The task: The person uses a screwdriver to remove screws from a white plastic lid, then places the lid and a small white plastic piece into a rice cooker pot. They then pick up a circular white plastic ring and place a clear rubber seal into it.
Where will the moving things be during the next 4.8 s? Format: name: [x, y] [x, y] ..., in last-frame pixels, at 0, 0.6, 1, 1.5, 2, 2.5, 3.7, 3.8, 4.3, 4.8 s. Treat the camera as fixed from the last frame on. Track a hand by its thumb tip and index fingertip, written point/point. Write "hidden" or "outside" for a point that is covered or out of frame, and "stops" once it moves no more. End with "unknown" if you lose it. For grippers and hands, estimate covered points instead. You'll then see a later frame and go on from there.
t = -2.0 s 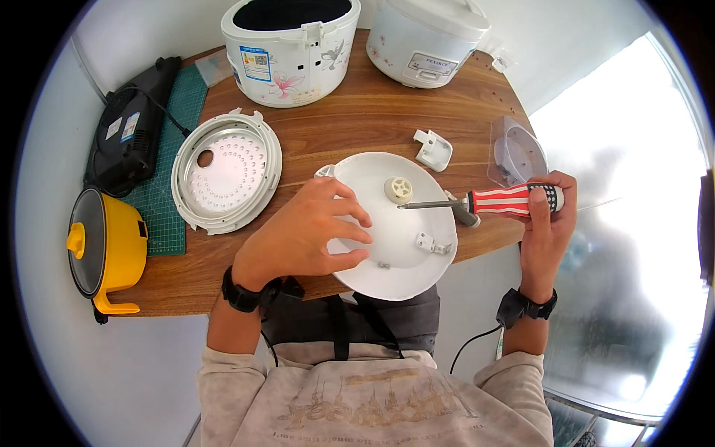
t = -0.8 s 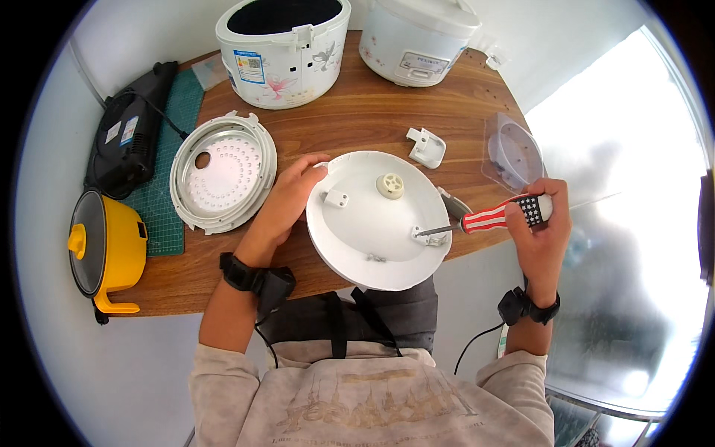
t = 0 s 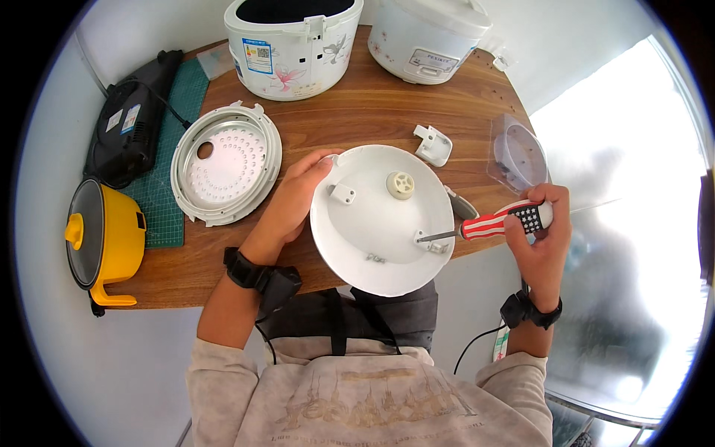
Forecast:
stars-and-stripes screwdriver: [492, 226] [476, 207] [473, 210] [470, 207] [472, 211] [466, 203] [469, 192] [470, 193] stops
white plastic rice cooker lid: [382, 219] [377, 205] [372, 201] stops
translucent rubber seal ring: [400, 184] [395, 170] [389, 164] stops
white cylindrical steam valve body: [403, 182] [397, 169] [392, 163] stops
left hand: [329, 156]/[346, 156] [319, 152]/[334, 141] [318, 150]/[331, 141] [317, 150]/[330, 145] stops
right hand: [507, 215]/[529, 197] [484, 200]/[502, 179] [473, 209]/[498, 193] [472, 209]/[496, 185] [475, 228]/[498, 175] [488, 210]/[506, 165] [471, 204]/[520, 156] [481, 200]/[524, 160] [473, 211]/[517, 169] [483, 210]/[515, 164]

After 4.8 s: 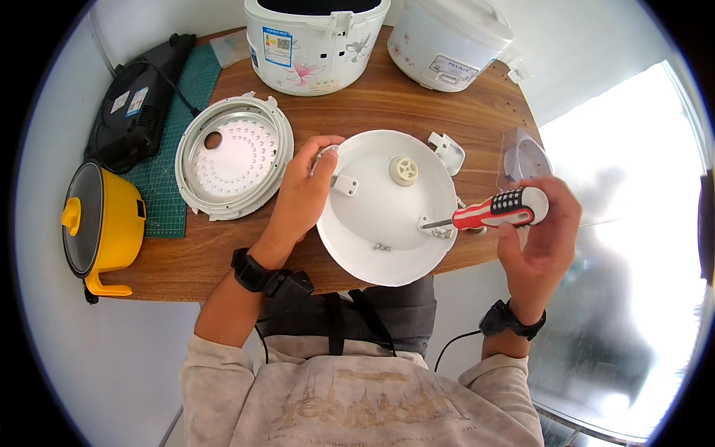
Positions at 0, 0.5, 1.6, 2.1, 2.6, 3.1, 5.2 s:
stars-and-stripes screwdriver: [487, 213] [487, 210] [486, 214] [489, 215] [496, 214] [490, 213] [519, 202]
right hand: [495, 226]/[531, 183] [496, 221]/[532, 184] [509, 227]/[533, 193] [496, 224]/[538, 187] [506, 227]/[556, 185] [509, 221]/[556, 181] [538, 219]/[559, 226]

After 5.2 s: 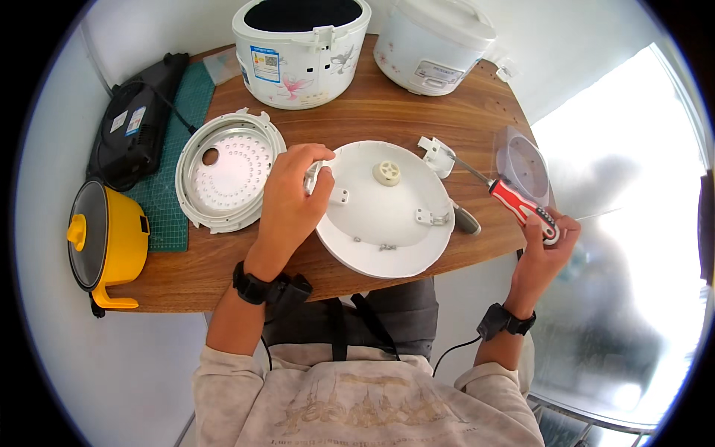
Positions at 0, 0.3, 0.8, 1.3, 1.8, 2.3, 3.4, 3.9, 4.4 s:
stars-and-stripes screwdriver: [512, 200] [500, 210] [483, 205] hidden hidden hidden hidden hidden hidden
white plastic rice cooker lid: [384, 209] [383, 209] [384, 211] [384, 213] [387, 214] [387, 213] [386, 211] [384, 210] [369, 199]
translucent rubber seal ring: [387, 173] [386, 173] [388, 174] [392, 175] [395, 178] [396, 177] [399, 174] [391, 211] [373, 199]
left hand: [326, 171]/[329, 160] [331, 177]/[327, 156] [328, 183]/[330, 155] [322, 185]/[334, 154] [325, 186]/[341, 154] [327, 184]/[343, 152] [322, 187]/[339, 153] [320, 183]/[335, 150] [297, 176]/[312, 140]
right hand: [532, 215]/[553, 221] [511, 220]/[526, 230] [486, 223]/[501, 215] [441, 196]/[449, 164] [399, 177]/[401, 161] [395, 177]/[393, 163] [409, 166]/[412, 158] [403, 193]/[408, 182] [445, 184]/[441, 164]

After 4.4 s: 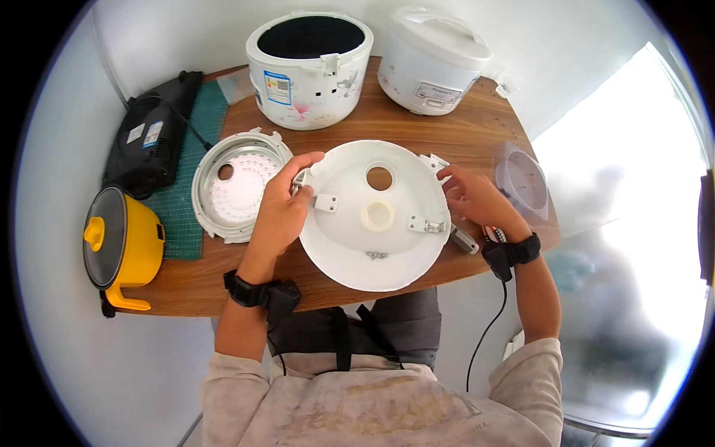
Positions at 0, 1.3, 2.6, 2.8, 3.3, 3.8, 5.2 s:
white plastic rice cooker lid: [374, 215] [357, 252] [371, 250] stops
translucent rubber seal ring: [378, 215] [356, 253] [377, 250] [377, 250] [377, 250] [377, 250] [371, 253]
white cylindrical steam valve body: hidden [439, 217] [394, 258] [391, 260] [384, 265] [406, 240] [380, 294]
round white steam valve cap: hidden [417, 217] [373, 260] [368, 262] [350, 273] [335, 259] [343, 278]
left hand: [308, 192]/[322, 160] [289, 246]/[291, 211] [357, 286]/[355, 242] [383, 300]/[378, 252] [368, 301]/[360, 256] [343, 284]/[340, 248] [309, 258]/[305, 229]
right hand: [446, 200]/[442, 181] [438, 234]/[442, 209] [400, 278]/[410, 246] [395, 282]/[402, 250] [393, 283]/[399, 254] [405, 259]/[406, 234] [426, 252]/[430, 229]

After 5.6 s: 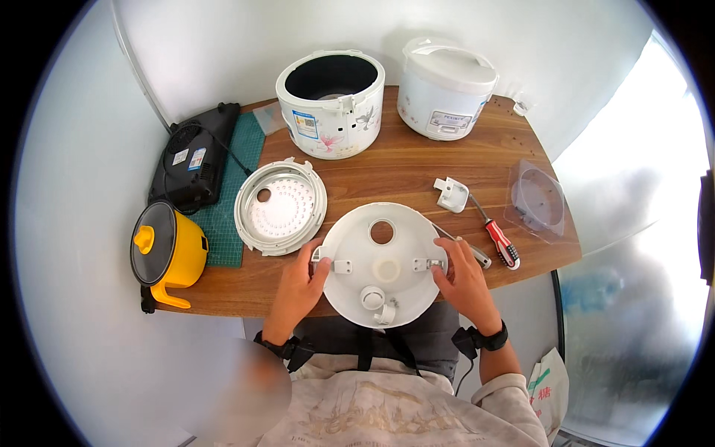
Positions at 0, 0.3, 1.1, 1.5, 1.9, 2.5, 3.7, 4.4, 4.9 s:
white plastic rice cooker lid: [381, 265] [378, 264] [255, 197] [267, 201] [272, 204] [262, 193] stops
small white plastic hinge cover: [451, 194] [451, 194] [451, 194] [451, 194] [451, 194] [452, 194] [440, 176] [408, 146] [401, 147]
open white rice cooker pot: [331, 104] [331, 104] [331, 104] [331, 104] [331, 104] [331, 104] [334, 103] [353, 113] [355, 113]
translucent rubber seal ring: [385, 269] [383, 268] [257, 197] [266, 202] [268, 206] [273, 201] stops
white cylindrical steam valve body: [387, 313] [386, 315] [278, 224] [286, 228] [287, 232] [293, 227] stops
round white steam valve cap: [372, 298] [373, 301] [265, 226] [272, 229] [274, 233] [279, 228] stops
left hand: [328, 261]/[321, 242] [321, 260]/[320, 246] [215, 229]/[222, 222] [223, 227]/[229, 223] [225, 227]/[230, 225] [199, 232]/[209, 245] [358, 123]/[355, 101] [380, 143]/[397, 107] [399, 142]/[399, 111]
right hand: [436, 271]/[438, 243] [432, 270]/[439, 234] [461, 267]/[469, 240] [474, 269]/[483, 245] [475, 262]/[479, 243] [460, 208]/[464, 188] [436, 194]/[452, 168] [393, 160]/[420, 136] [383, 157]/[411, 135]

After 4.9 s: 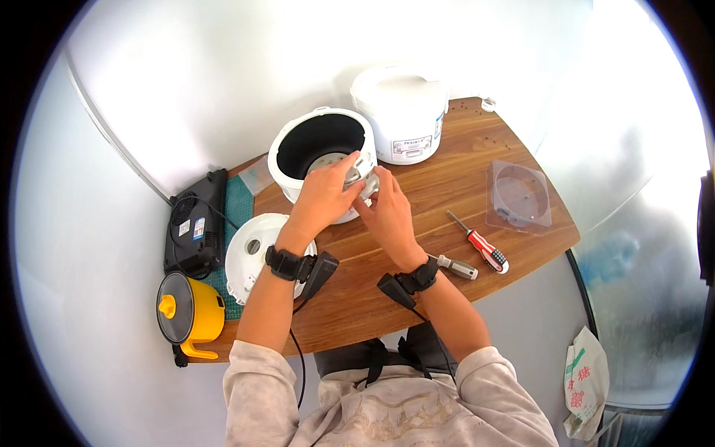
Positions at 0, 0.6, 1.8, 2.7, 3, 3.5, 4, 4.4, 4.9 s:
white plastic rice cooker lid: [256, 257] [256, 257] [256, 257] [256, 257] [256, 257] [256, 257] [236, 269] [228, 272] [264, 301]
small white plastic hinge cover: [369, 184] [359, 179] [357, 179] [386, 181] [437, 190] [435, 193] [438, 200] stops
translucent rubber seal ring: [269, 257] [269, 257] [269, 257] [269, 257] [269, 257] [269, 257] [271, 256] [271, 258] [329, 286]
white cylindrical steam valve body: [290, 276] [290, 276] [290, 276] [290, 276] [290, 276] [290, 276] [295, 275] [298, 276] [366, 298]
round white steam valve cap: [279, 279] [279, 279] [279, 279] [279, 279] [279, 279] [279, 279] [284, 279] [285, 280] [352, 307]
left hand: [363, 183]/[358, 153] [361, 178]/[360, 150] [346, 196]/[360, 155] [337, 193]/[357, 151] [340, 193]/[354, 148] [238, 237]/[229, 217] [238, 270]/[235, 258] [237, 273]/[234, 258] [289, 315]/[284, 293]
right hand: [354, 198]/[374, 172] [399, 198]/[410, 175] [434, 221]/[436, 219] [374, 196]/[405, 159] [432, 203]/[452, 181] [431, 202]/[445, 188] [310, 246]/[320, 232] [316, 253]/[318, 231] [387, 269]/[375, 246]

